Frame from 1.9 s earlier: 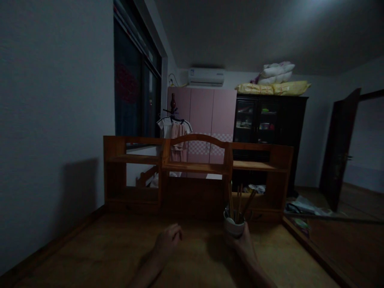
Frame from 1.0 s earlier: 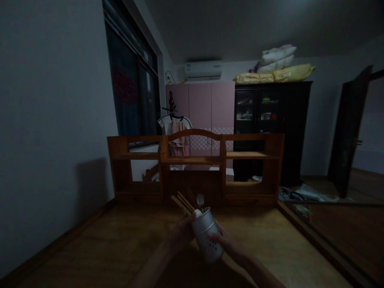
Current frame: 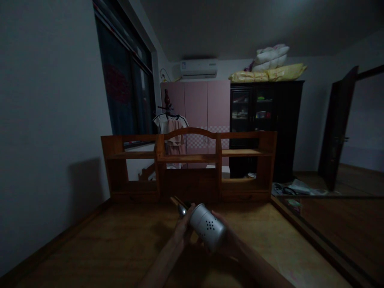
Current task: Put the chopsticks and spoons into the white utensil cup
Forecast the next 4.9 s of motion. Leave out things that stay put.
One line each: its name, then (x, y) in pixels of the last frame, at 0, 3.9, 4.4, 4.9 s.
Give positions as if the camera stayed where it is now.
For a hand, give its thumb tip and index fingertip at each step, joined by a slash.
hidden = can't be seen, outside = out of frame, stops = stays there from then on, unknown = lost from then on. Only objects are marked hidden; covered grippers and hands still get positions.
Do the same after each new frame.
white perforated utensil cup: (208, 227) (209, 219) (209, 218) (201, 226)
bunch of chopsticks and spoons: (182, 210) hidden hidden (102, 244)
right hand: (213, 210)/(197, 224) (213, 210)/(206, 216) (214, 210)/(206, 216) (204, 227)/(209, 206)

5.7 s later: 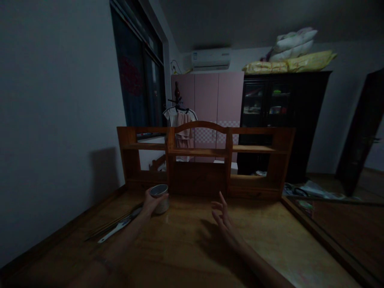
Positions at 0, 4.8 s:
right hand: (216, 211)/(222, 195) (213, 225)/(209, 224)

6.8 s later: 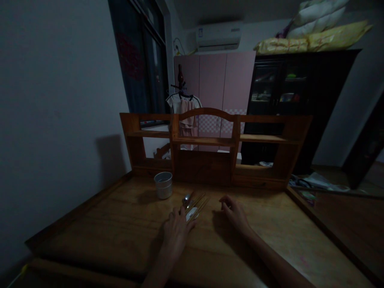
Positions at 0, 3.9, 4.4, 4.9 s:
bunch of chopsticks and spoons: (190, 211) (186, 220) stops
left hand: (194, 220)/(185, 212) (165, 233)/(160, 246) (157, 233)/(153, 241) (158, 237)/(157, 237)

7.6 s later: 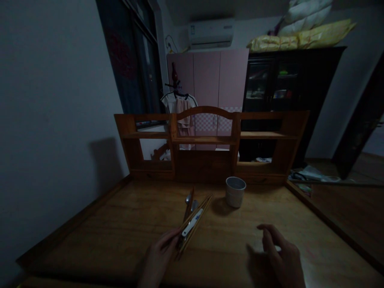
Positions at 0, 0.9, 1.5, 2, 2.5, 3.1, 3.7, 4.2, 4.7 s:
left hand: (178, 236)/(182, 231) (180, 238)/(182, 234) (171, 233)/(173, 230) (164, 230)/(165, 226) (165, 231)/(166, 227) (172, 233)/(172, 230) (170, 232)/(169, 225) (171, 233)/(171, 230) (179, 237)/(179, 235)

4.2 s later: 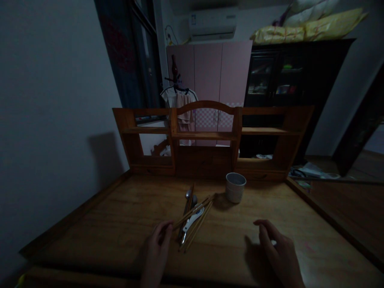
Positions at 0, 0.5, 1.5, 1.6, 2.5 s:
pair of wooden chopsticks: (191, 213) (190, 213) (186, 210) (186, 210) (180, 221)
left hand: (171, 227)/(171, 224) (179, 231)/(179, 229) (182, 233)/(182, 228) (182, 233)/(182, 227) (174, 229)/(179, 221)

